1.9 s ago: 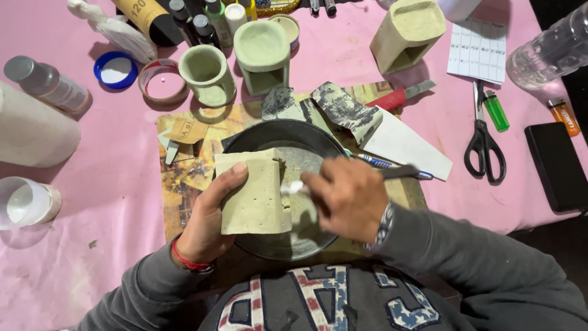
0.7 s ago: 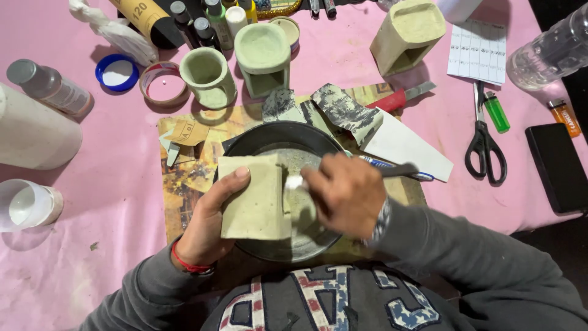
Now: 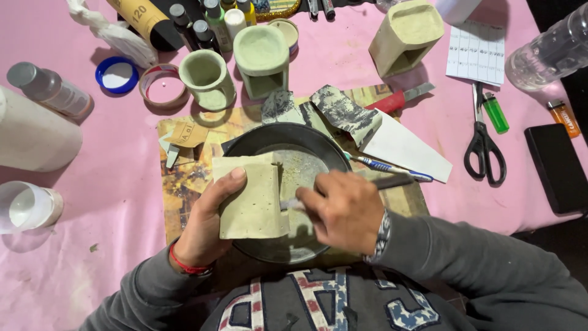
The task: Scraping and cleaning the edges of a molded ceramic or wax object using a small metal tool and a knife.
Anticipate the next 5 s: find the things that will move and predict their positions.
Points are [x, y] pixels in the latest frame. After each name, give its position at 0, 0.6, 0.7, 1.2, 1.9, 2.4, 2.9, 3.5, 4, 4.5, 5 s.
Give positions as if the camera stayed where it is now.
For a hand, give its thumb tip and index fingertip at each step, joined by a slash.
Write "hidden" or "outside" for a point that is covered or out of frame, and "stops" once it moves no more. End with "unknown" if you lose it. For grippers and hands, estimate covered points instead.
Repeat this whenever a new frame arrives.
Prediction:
beige square molded burner with rough edges: [251, 197] [252, 196] [253, 196] [253, 196] [252, 197] [253, 197] [251, 196] [253, 198] [255, 191] [268, 189] [278, 177]
knife with dark handle: [347, 191] [348, 186] [349, 180] [349, 181] [349, 183] [349, 175] [350, 174] [382, 181] [365, 187] [376, 179] [388, 177]
left hand: [236, 173]/[267, 173] [236, 173]/[265, 173] [237, 173]/[266, 173] [236, 173]/[265, 173] [235, 172]/[264, 172] [238, 173]/[268, 174] [232, 170]/[264, 171] [222, 159]/[257, 161] [256, 185]/[244, 148] [265, 232]/[246, 151] [268, 219]/[269, 138]
right hand: [305, 210]/[302, 194] [305, 203]/[302, 187] [306, 193]/[305, 178] [296, 201]/[308, 182] [306, 194]/[309, 179] [304, 185]/[306, 170] [308, 184]/[310, 171] [356, 173]/[357, 179] [338, 189]/[339, 183] [323, 183]/[339, 180] [361, 172]/[372, 176]

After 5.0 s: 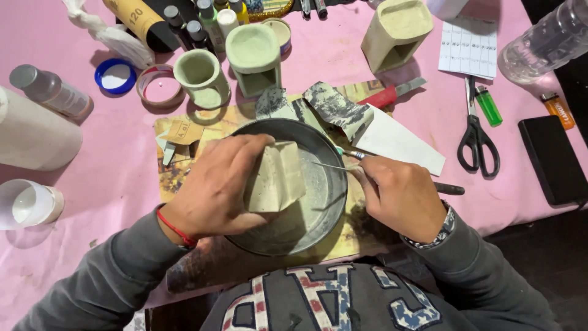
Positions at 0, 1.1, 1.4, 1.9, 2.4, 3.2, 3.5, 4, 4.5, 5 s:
beige square molded burner with rough edges: [275, 177] [254, 184] [253, 179] [253, 184] [266, 194] [260, 180] [263, 190] [260, 202] [262, 200] [256, 198]
knife with dark handle: [384, 177] [367, 175] [361, 179] [367, 178] [340, 174] [322, 169] [310, 169] [305, 192] [305, 202] [331, 210]
left hand: [265, 219]/[265, 139] [214, 150]/[254, 151] [224, 151]/[271, 154] [226, 167]/[258, 162] [258, 190]/[265, 152] [276, 213]/[245, 148] [277, 223]/[251, 157] [274, 230]/[252, 172] [277, 224]/[252, 169] [272, 225]/[249, 169]
right hand: [357, 173]/[368, 177] [346, 176]/[343, 175] [348, 170]/[347, 184] [343, 168]/[347, 179] [314, 215]/[311, 155] [307, 205]/[309, 168] [302, 233]/[313, 180] [291, 240]/[311, 200] [287, 237]/[313, 218] [316, 209]/[319, 213]

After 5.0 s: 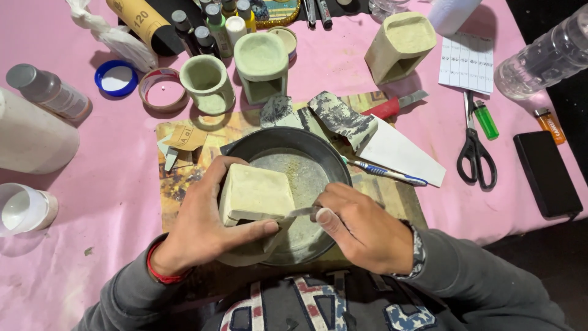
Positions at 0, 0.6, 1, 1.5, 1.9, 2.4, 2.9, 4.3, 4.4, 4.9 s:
knife with dark handle: [331, 211] [337, 186] [336, 189] [331, 202] [334, 190] [333, 192] [329, 204] [329, 205] [328, 197] [338, 183]
left hand: [272, 227]/[249, 170] [275, 234]/[255, 176] [272, 238]/[255, 180] [274, 234]/[253, 175] [270, 238]/[252, 175] [273, 237]/[252, 175] [274, 233]/[250, 171] [273, 237]/[253, 173] [273, 234]/[250, 173] [270, 240]/[247, 164]
right hand: [317, 211]/[318, 215] [316, 180]/[328, 195] [316, 185]/[326, 195] [310, 200]/[323, 212] [313, 185]/[322, 196] [312, 186]/[323, 202] [306, 199]/[321, 215] [307, 203]/[319, 213] [307, 195]/[319, 206] [319, 180]/[332, 188]

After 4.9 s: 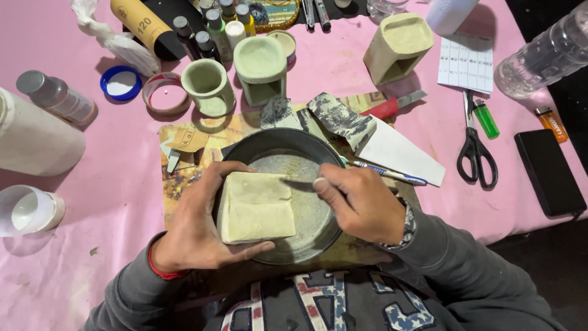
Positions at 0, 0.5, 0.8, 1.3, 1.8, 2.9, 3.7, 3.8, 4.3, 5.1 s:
beige square molded burner with rough edges: [257, 207] [257, 203] [256, 209] [254, 223] stops
knife with dark handle: [336, 187] [311, 193] [296, 191] [298, 212] [296, 210] [295, 212] [297, 208] [297, 211] [297, 212] [316, 196]
left hand: [269, 243]/[247, 168] [269, 236]/[251, 171] [269, 240]/[248, 176] [267, 245]/[249, 194] stops
right hand: [317, 184]/[331, 192] [294, 201]/[308, 199] [284, 254]/[309, 207] [275, 255]/[306, 228] [276, 257]/[300, 225] [277, 256]/[305, 227] [277, 254]/[305, 222] [277, 256]/[306, 227] [278, 257]/[306, 228] [310, 201]/[317, 218]

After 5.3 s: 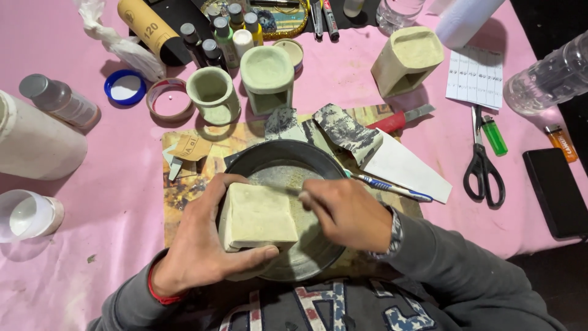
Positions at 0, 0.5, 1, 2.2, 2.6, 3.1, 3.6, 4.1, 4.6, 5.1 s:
knife with dark handle: [317, 197] [311, 201] [309, 209] [318, 205] [315, 203] [315, 197] [317, 195] [318, 196] [318, 207] [316, 202]
left hand: [271, 250]/[247, 184] [268, 249]/[252, 188] [268, 248]/[248, 186] [262, 247]/[243, 185] [261, 242]/[242, 182] [262, 243]/[241, 180] [263, 243]/[241, 179] [262, 243]/[242, 181] [264, 243]/[246, 182] [259, 242]/[245, 180]
right hand: [303, 198]/[312, 205] [298, 203]/[311, 211] [298, 210]/[310, 220] [307, 207]/[323, 219] [304, 205]/[318, 214] [304, 199]/[320, 209] [306, 196]/[320, 203] [307, 199]/[321, 207] [304, 207]/[318, 221] [303, 199]/[312, 216]

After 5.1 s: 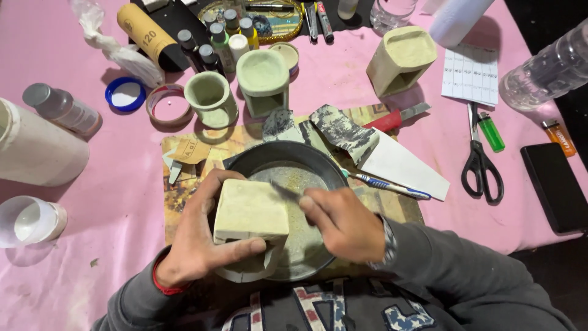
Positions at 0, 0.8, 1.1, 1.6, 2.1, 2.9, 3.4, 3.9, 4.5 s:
beige square molded burner with rough edges: [251, 219] [248, 218] [246, 218] [247, 227] [250, 223] [243, 210] [252, 213] [256, 216] [253, 209]
left hand: [260, 246]/[247, 185] [258, 242]/[246, 182] [256, 243]/[245, 184] [237, 226]/[251, 183] [238, 228]/[247, 183] [251, 239]/[240, 175] [264, 246]/[244, 179] [268, 249]/[247, 181] [265, 243]/[244, 178]
right hand: [303, 203]/[313, 220] [301, 202]/[315, 217] [304, 208]/[315, 225] [304, 194]/[312, 212] [301, 208]/[311, 223] [304, 213]/[316, 225] [305, 217]/[321, 225] [304, 214]/[321, 223] [301, 214]/[316, 225]

